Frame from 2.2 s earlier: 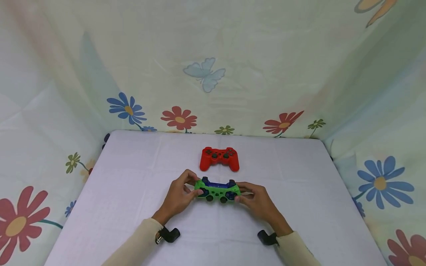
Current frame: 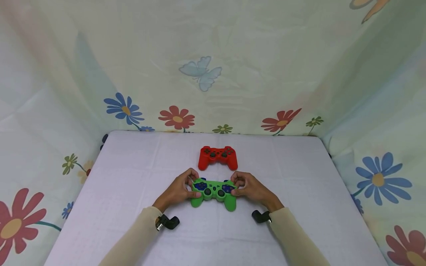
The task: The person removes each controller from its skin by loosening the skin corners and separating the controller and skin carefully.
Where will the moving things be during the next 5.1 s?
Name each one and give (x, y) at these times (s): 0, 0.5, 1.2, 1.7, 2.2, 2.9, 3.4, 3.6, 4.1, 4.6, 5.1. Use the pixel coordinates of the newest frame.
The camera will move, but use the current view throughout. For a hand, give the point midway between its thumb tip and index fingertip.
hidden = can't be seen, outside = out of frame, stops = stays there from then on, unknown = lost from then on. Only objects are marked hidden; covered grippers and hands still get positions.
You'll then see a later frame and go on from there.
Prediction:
left hand: (209, 187) (209, 188) (209, 189) (209, 188) (209, 189) (210, 189) (211, 191) (211, 192) (212, 193) (208, 195) (207, 196)
right hand: (240, 188) (242, 190) (241, 193) (240, 192) (240, 192) (241, 194) (238, 192) (237, 191) (235, 192) (235, 197) (236, 198)

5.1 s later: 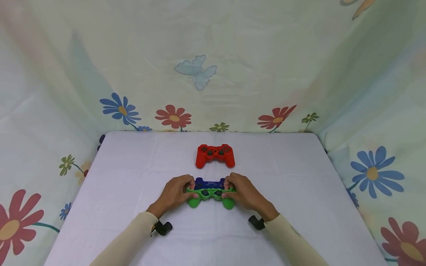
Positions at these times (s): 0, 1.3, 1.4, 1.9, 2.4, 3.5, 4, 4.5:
left hand: (205, 194) (215, 192) (215, 192) (217, 192) (216, 193) (213, 195) (205, 195) (205, 194)

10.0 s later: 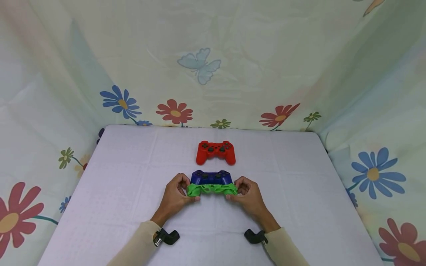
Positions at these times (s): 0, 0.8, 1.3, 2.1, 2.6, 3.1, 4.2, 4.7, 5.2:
green silicone controller skin: (212, 189) (211, 194) (211, 200) (208, 211) (207, 205) (207, 204) (205, 201) (207, 196) (208, 199)
blue game controller: (211, 179) (213, 170) stops
left hand: (204, 192) (208, 193) (210, 201) (207, 197) (207, 193) (204, 190) stops
right hand: (241, 193) (235, 195) (232, 196) (236, 210) (235, 204) (234, 204) (233, 194) (232, 188) (234, 190)

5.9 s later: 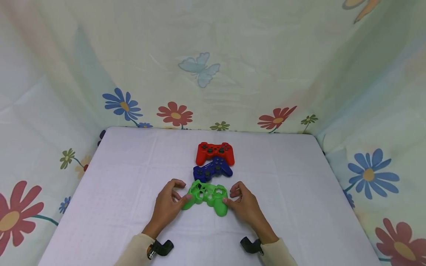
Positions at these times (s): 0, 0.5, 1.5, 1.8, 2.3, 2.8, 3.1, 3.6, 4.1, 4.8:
green silicone controller skin: (206, 196) (206, 194) (175, 168) (162, 162) (147, 155) stops
left hand: (198, 190) (199, 191) (166, 166) (153, 160) (143, 155) (143, 155) (142, 155) (160, 155) (196, 168) (210, 174)
right hand: (236, 196) (232, 198) (204, 167) (189, 161) (171, 154) (170, 158) (169, 159) (173, 154) (210, 156) (231, 166)

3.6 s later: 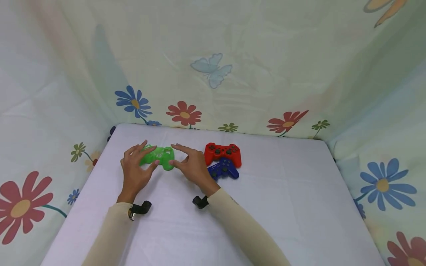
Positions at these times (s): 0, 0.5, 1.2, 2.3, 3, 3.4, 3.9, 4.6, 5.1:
blue game controller: (221, 170) (221, 170) (218, 171) (212, 173) (183, 178) (166, 179) (148, 183) stops
left hand: (168, 154) (204, 168) (217, 175) (208, 173) (178, 175) (161, 174) (145, 176) (141, 176) (151, 164)
right hand: (180, 153) (217, 157) (239, 168) (234, 171) (208, 176) (192, 178) (175, 185) (173, 186) (186, 178)

